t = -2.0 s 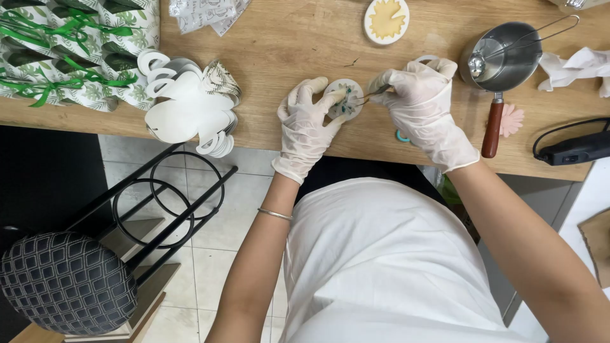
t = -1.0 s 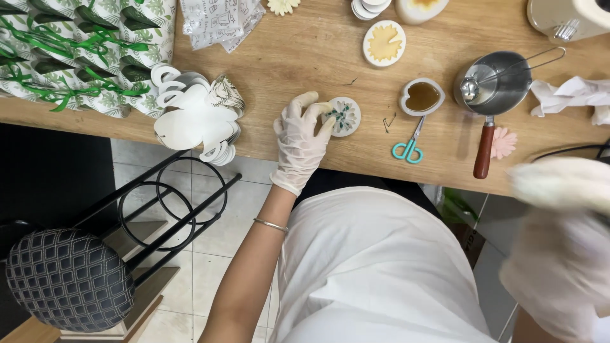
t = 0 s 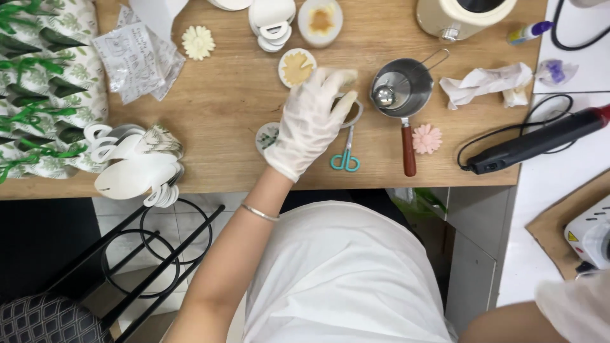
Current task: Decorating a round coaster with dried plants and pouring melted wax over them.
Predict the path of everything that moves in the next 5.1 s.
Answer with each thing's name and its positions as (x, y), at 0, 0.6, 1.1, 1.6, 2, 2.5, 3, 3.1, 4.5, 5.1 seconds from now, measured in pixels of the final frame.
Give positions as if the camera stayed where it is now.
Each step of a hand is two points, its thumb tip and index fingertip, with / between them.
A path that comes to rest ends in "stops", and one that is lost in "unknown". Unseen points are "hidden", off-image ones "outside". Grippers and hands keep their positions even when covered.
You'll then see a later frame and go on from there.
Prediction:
curved metal tweezers: hidden (533, 130) (482, 96) (420, 76) (402, 75) (402, 76) (451, 78) (450, 86) (446, 98) (451, 96)
small metal ladle with wire handle: (407, 78) (412, 85) (396, 76) (393, 73) (390, 74) (387, 73) (396, 76) stops
left hand: (353, 95)/(351, 76) (432, 74)/(422, 68) (408, 58)/(400, 51) (400, 54)/(392, 49) (399, 54)/(390, 49) (394, 54)/(386, 48) (395, 61)/(392, 45) (393, 69)/(392, 49) (355, 160)/(337, 156) (345, 172)/(332, 173)
right hand: outside (532, 118)/(530, 109) (467, 92)/(470, 78) (407, 81)/(416, 74) (394, 77)/(402, 73) (393, 79)/(405, 76) (433, 78)/(447, 80) (440, 80)/(457, 89) (428, 97)/(441, 86) (427, 98)/(438, 86)

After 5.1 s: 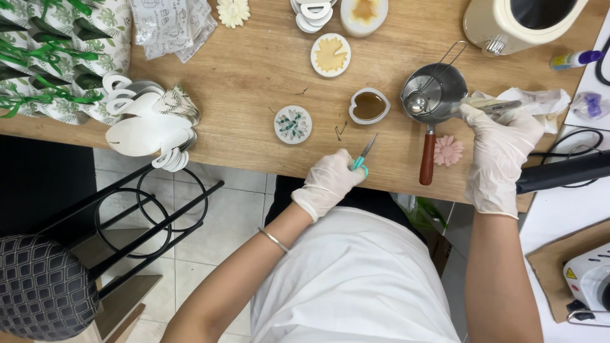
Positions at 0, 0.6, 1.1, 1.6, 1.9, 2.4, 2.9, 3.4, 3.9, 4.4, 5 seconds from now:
curved metal tweezers: (487, 108) (344, 107) (321, 113) (322, 113) (321, 112) (314, 111) (315, 113) (315, 113) (316, 112) (318, 110) (322, 112)
small teal-handled scissors: (362, 157) (268, 161) (264, 142) (276, 153) (286, 150) (310, 153) (312, 146) (309, 144) (310, 146) (304, 150) (289, 144)
left hand: (359, 168)/(345, 167) (272, 170)/(270, 165) (258, 153)/(263, 143) (272, 161)/(276, 148) (283, 157)/(284, 148) (310, 161)/(298, 154) (312, 150)/(302, 148) (309, 147)/(301, 147) (312, 150)/(305, 149) (305, 155)/(297, 154) (285, 143)/(297, 155)
right hand: (460, 106)/(475, 95) (329, 111)/(337, 103) (309, 115)/(317, 109) (310, 112)/(318, 106) (309, 112)/(317, 106) (304, 111)/(313, 107) (305, 112)/(316, 109) (304, 112)/(317, 110) (306, 111)/(319, 109) (308, 108)/(321, 106) (311, 113)/(323, 112)

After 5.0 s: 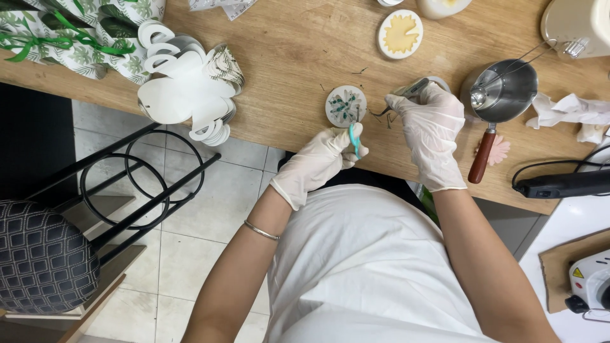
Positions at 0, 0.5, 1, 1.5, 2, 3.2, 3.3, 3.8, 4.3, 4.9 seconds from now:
curved metal tweezers: (400, 99) (383, 92) (379, 92) (392, 96) (417, 122) (434, 139) (441, 143) (403, 115) (381, 106) (368, 116)
small teal-handled scissors: (351, 129) (358, 135) (354, 144) (344, 150) (347, 155) (387, 158) (396, 150) (331, 153) (307, 156) (309, 155)
left hand: (356, 128)/(359, 141) (364, 135)/(358, 145) (361, 149)/(341, 144) (349, 151)/(332, 148) (352, 160)/(335, 152) (392, 170)/(374, 154) (400, 163)/(382, 146) (338, 167)/(325, 155) (315, 165)/(301, 158) (317, 164)/(302, 156)
right hand: (388, 98)/(399, 99) (371, 94)/(383, 94) (367, 96)/(380, 96) (379, 95)/(389, 93) (407, 123)/(412, 110) (425, 143)/(424, 132) (431, 142)/(435, 131) (394, 116)/(400, 108) (371, 111)/(378, 102) (370, 118)/(369, 114)

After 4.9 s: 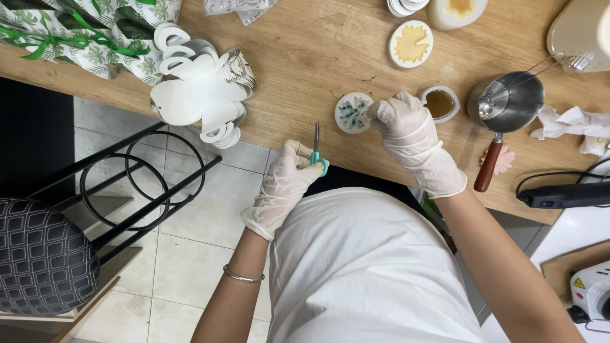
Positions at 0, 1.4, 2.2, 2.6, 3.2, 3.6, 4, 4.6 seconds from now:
curved metal tweezers: (375, 117) (392, 96) (385, 115) (381, 111) (372, 117) (382, 113) (383, 114) (439, 116)
small teal-handled scissors: (315, 154) (315, 154) (315, 155) (316, 154) (322, 153) (360, 145) (373, 142) (306, 106)
left hand: (323, 164)/(308, 155) (322, 163)/(308, 155) (324, 165)/(308, 157) (324, 165)/(308, 155) (333, 162)/(315, 150) (360, 147)/(346, 122) (366, 134)/(358, 108) (316, 118)/(300, 107)
right hand: (376, 119)/(375, 115) (385, 95)/(391, 93) (378, 113)/(382, 110) (376, 113)/(377, 110) (374, 121)/(373, 113) (380, 120)/(382, 112) (380, 120)/(382, 110) (423, 118)/(431, 108)

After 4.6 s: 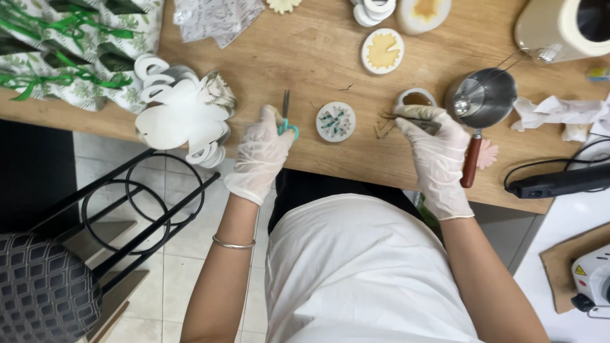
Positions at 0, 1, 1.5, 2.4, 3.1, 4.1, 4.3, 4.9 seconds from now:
curved metal tweezers: (412, 119) (504, 98) (502, 98) (535, 100) (365, 116) (540, 109) (586, 128) (586, 127)
small teal-handled scissors: (285, 121) (295, 97) stops
left hand: (296, 131)/(280, 122) (300, 142)/(291, 135) (302, 150)/(294, 144) (298, 154)/(291, 150) (262, 163)/(255, 158) (310, 140)/(300, 121) (439, 106)/(441, 80) (527, 60)/(519, 56)
right hand: (396, 122)/(403, 112) (493, 105)/(503, 97) (492, 105)/(502, 100) (511, 103)/(524, 96) (362, 118)/(366, 120) (505, 106)/(519, 98) (558, 120)/(576, 112) (572, 124)/(584, 116)

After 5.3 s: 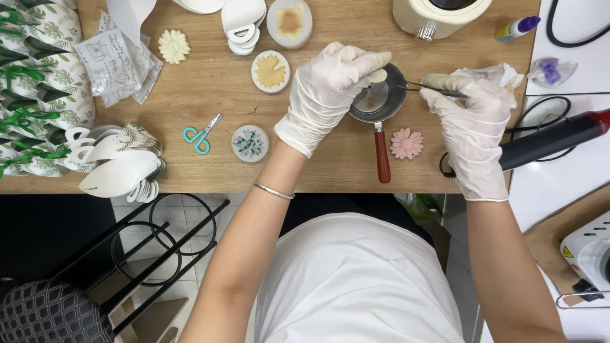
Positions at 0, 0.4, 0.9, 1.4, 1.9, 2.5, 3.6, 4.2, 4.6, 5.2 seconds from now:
curved metal tweezers: (437, 90) (420, 90) (389, 82) (385, 79) (411, 75) (429, 90) (381, 104) (355, 105) stops
small teal-handled scissors: (203, 134) (203, 134) (203, 134) (203, 134) (203, 134) (203, 134) (203, 134) (203, 134) (194, 143) (235, 170)
small metal ladle with wire handle: (364, 91) (363, 92) (347, 88) (342, 90) (354, 93) (363, 91) (358, 88) stops
left hand: (380, 78)/(387, 53) (366, 93)/(369, 70) (343, 112)/(341, 91) (341, 113)/(341, 94) (357, 111)/(357, 93) (356, 100)/(356, 71) (305, 115)/(304, 112) (164, 177)/(174, 173) (147, 175)/(154, 171) (174, 168)/(182, 164)
right hand: (423, 91)/(428, 79) (406, 90)/(413, 78) (381, 86)/(388, 80) (376, 85)/(385, 78) (397, 81)/(405, 72) (412, 93)/(423, 85) (376, 108)/(381, 100) (203, 159)/(197, 138) (199, 161)/(193, 154) (235, 174)/(235, 166)

